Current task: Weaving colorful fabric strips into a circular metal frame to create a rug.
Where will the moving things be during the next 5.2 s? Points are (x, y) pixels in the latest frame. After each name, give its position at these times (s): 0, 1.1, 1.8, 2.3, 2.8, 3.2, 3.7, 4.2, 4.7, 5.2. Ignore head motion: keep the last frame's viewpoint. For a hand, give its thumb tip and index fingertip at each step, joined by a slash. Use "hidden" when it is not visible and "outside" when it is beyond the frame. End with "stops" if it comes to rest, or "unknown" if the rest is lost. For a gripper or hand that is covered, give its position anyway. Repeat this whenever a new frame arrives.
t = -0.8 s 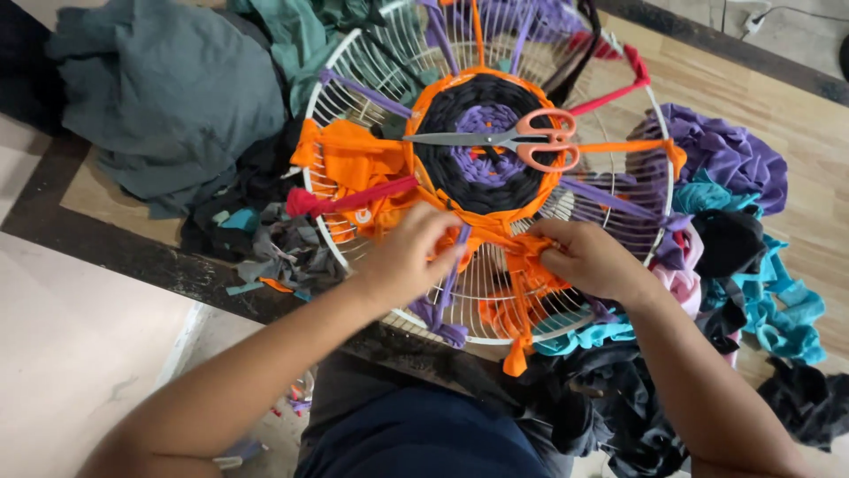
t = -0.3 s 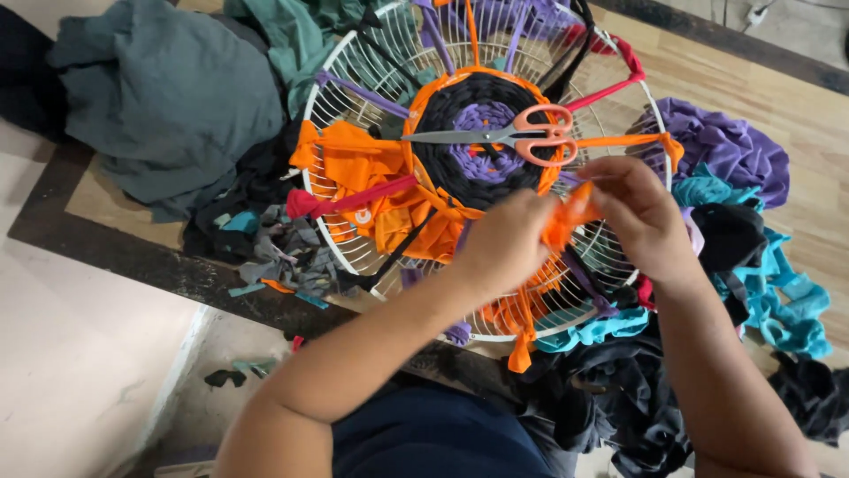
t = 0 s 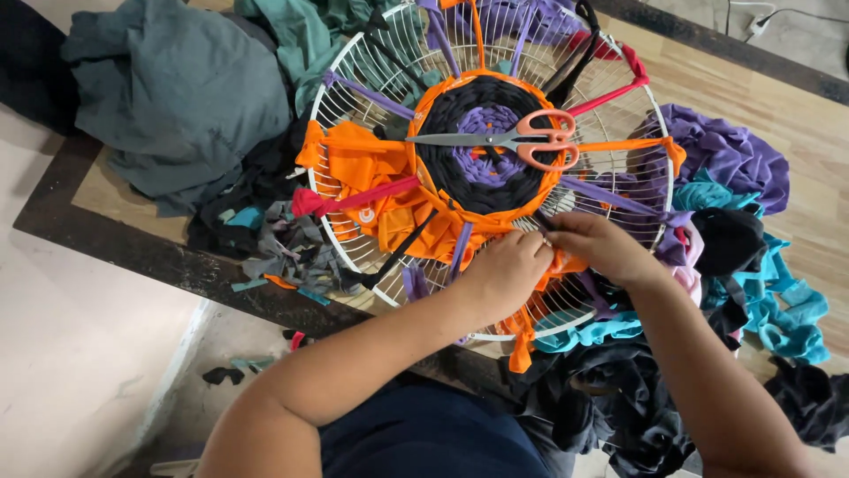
round white wire frame with woven rug: (486, 149) (498, 153) (496, 149) (496, 153) (498, 154) (498, 155) (501, 159) (497, 159) (476, 152) (477, 157)
long orange fabric strip: (554, 263) (485, 258) (506, 240) (531, 256) (538, 283) (555, 242) (548, 280) (553, 279) (563, 240) (580, 247)
orange-handled scissors: (507, 139) (517, 157) (513, 151) (511, 156) (513, 157) (515, 158) (513, 159) (506, 159) (491, 148) (485, 149)
crumpled orange cloth: (374, 183) (400, 99) (396, 92) (409, 84) (410, 83) (413, 84) (421, 83) (417, 80) (446, 55) (449, 59)
left hand: (536, 270)/(541, 256) (462, 260)/(480, 211) (451, 234)/(467, 209) (467, 250)/(466, 231) (526, 261)/(535, 231) (553, 280)/(550, 273) (529, 306)/(531, 299) (521, 298)/(514, 289) (487, 247)/(484, 227) (560, 264)/(558, 257)
right hand: (550, 242)/(538, 241) (481, 286)/(485, 233) (536, 246)/(515, 221) (578, 270)/(558, 264) (558, 274)/(543, 260) (569, 275)/(551, 256) (542, 256)/(517, 245) (566, 245)/(544, 224) (617, 217)/(600, 201) (594, 198)/(582, 192)

